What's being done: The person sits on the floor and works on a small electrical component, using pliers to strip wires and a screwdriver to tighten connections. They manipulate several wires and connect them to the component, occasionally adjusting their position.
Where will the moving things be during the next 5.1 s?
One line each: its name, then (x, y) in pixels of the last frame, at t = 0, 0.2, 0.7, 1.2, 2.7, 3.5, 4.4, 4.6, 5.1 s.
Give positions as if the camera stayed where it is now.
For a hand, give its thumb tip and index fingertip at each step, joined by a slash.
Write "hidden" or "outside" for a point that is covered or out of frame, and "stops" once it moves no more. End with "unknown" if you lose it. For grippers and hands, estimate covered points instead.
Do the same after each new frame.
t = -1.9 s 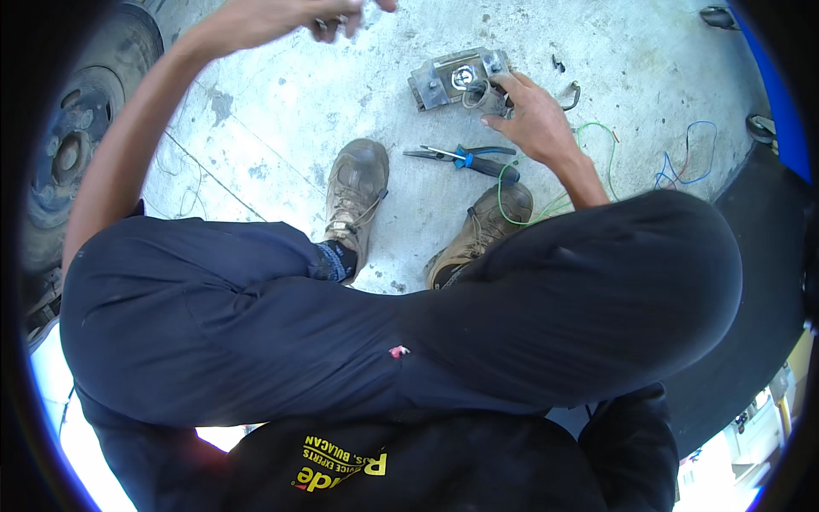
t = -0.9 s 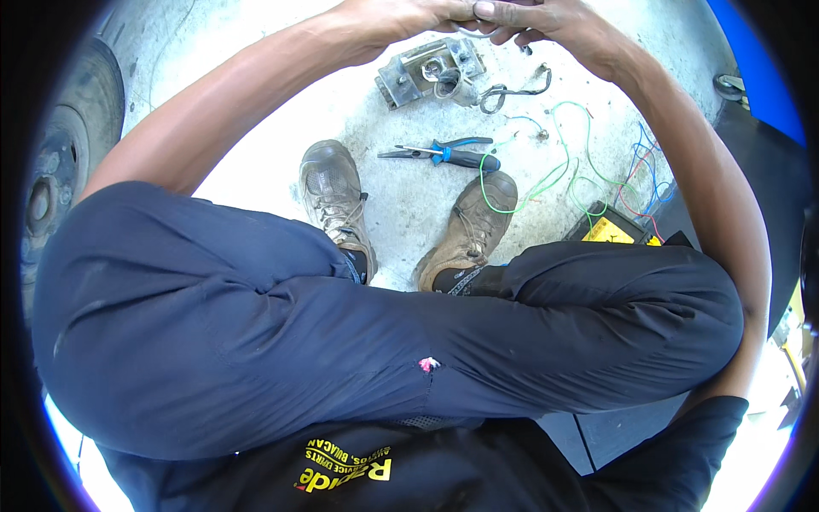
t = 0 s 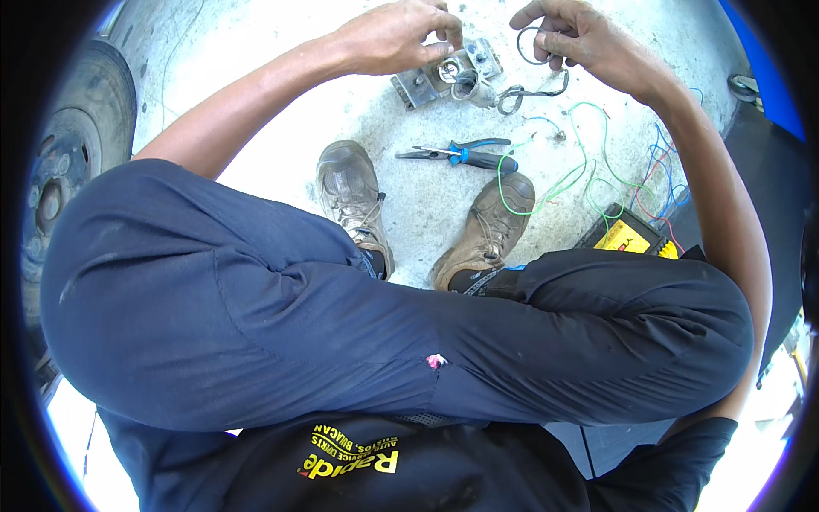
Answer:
thin black ring: (535, 46) (540, 39) (544, 59) (543, 61) (565, 73) (486, 60) (485, 63) stops
left hand: (441, 52)/(448, 48) (444, 55)/(450, 49) (446, 54)/(449, 48) (448, 63)/(450, 51) (434, 69)/(445, 59) (437, 65)/(443, 59) (443, 74)/(450, 61) stops
right hand: (540, 44)/(526, 35) (549, 38)/(546, 34) (536, 45)/(538, 47) (536, 47)/(538, 48) (566, 63)/(564, 69) (487, 51)/(489, 45) (483, 59)/(479, 53) (483, 67)/(476, 60) (490, 63)/(480, 55)

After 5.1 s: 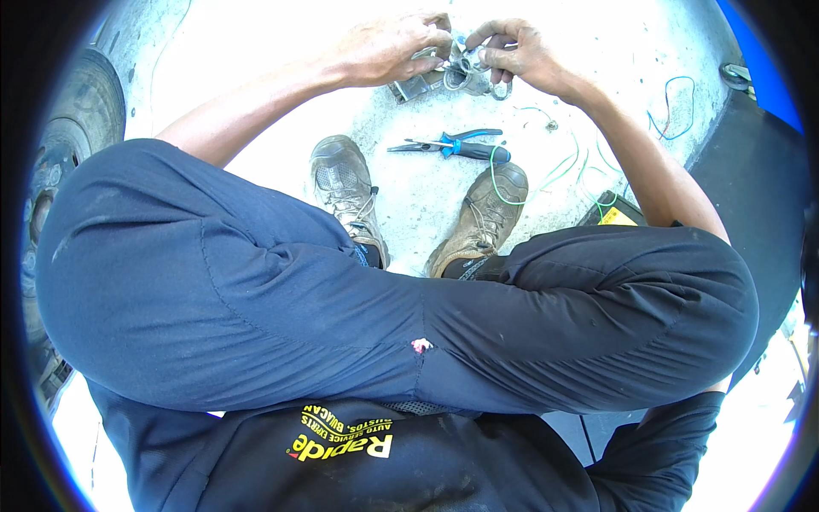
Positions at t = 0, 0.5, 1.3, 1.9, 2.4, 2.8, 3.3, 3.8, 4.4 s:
thin black ring: (475, 59) (558, 36) (558, 44) (493, 45) (478, 56) (478, 63) (466, 92) (453, 125) hidden
left hand: (438, 64)/(441, 50) (437, 58)/(442, 49) (436, 56)/(444, 50) (424, 66)/(432, 61) (416, 84)/(428, 71) (418, 80)/(429, 65) (416, 61)/(435, 54) (417, 62)/(438, 57) (397, 152)/(410, 135)
right hand: (481, 54)/(470, 47) (566, 32)/(571, 31) (548, 44)/(549, 38) (511, 47)/(505, 39) (478, 69)/(468, 50) (482, 86)/(474, 54) (474, 99)/(479, 74) (473, 136)/(473, 126) (469, 167)/(466, 151)

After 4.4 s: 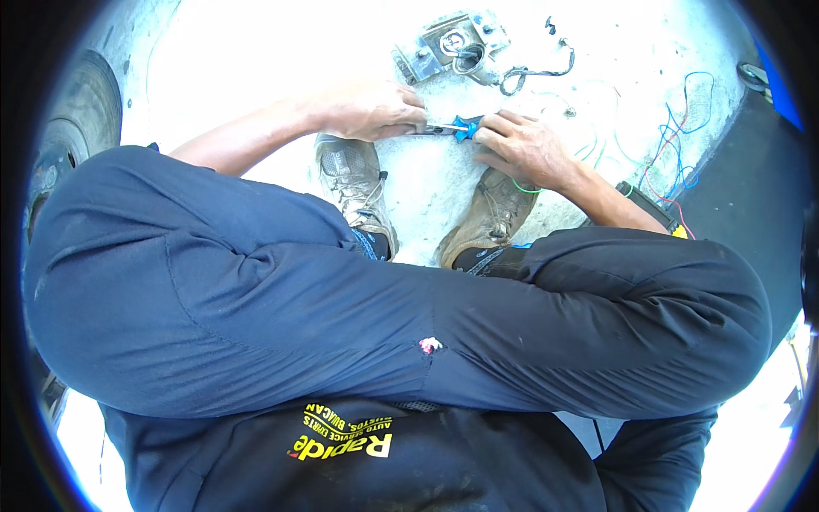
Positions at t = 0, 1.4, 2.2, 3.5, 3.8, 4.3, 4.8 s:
blue and black screwdriver: (476, 132) (507, 23) (473, 20) hidden hidden (466, 25) (463, 32)
left hand: (407, 136)/(421, 117) (428, 34)/(441, 17) (425, 33)/(439, 14) (424, 33)/(437, 17) (422, 33)/(436, 17) (421, 40)/(433, 25) (425, 26)/(438, 16)
right hand: (483, 152)/(480, 135) (516, 32)/(524, 14) (468, 12)/(499, 0) (460, 22)/outside (468, 16)/outside (474, 27)/(473, 7) (468, 16)/outside

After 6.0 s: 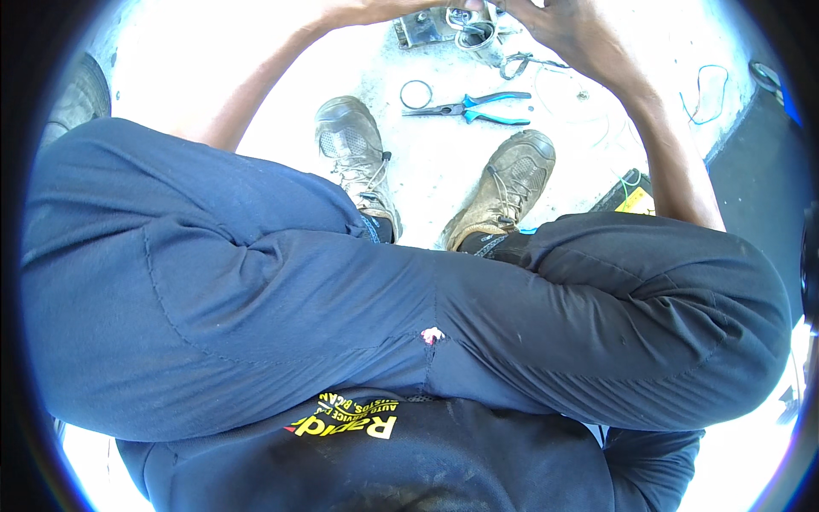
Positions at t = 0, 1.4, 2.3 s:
right hand: outside outside (597, 4)/(599, 1)

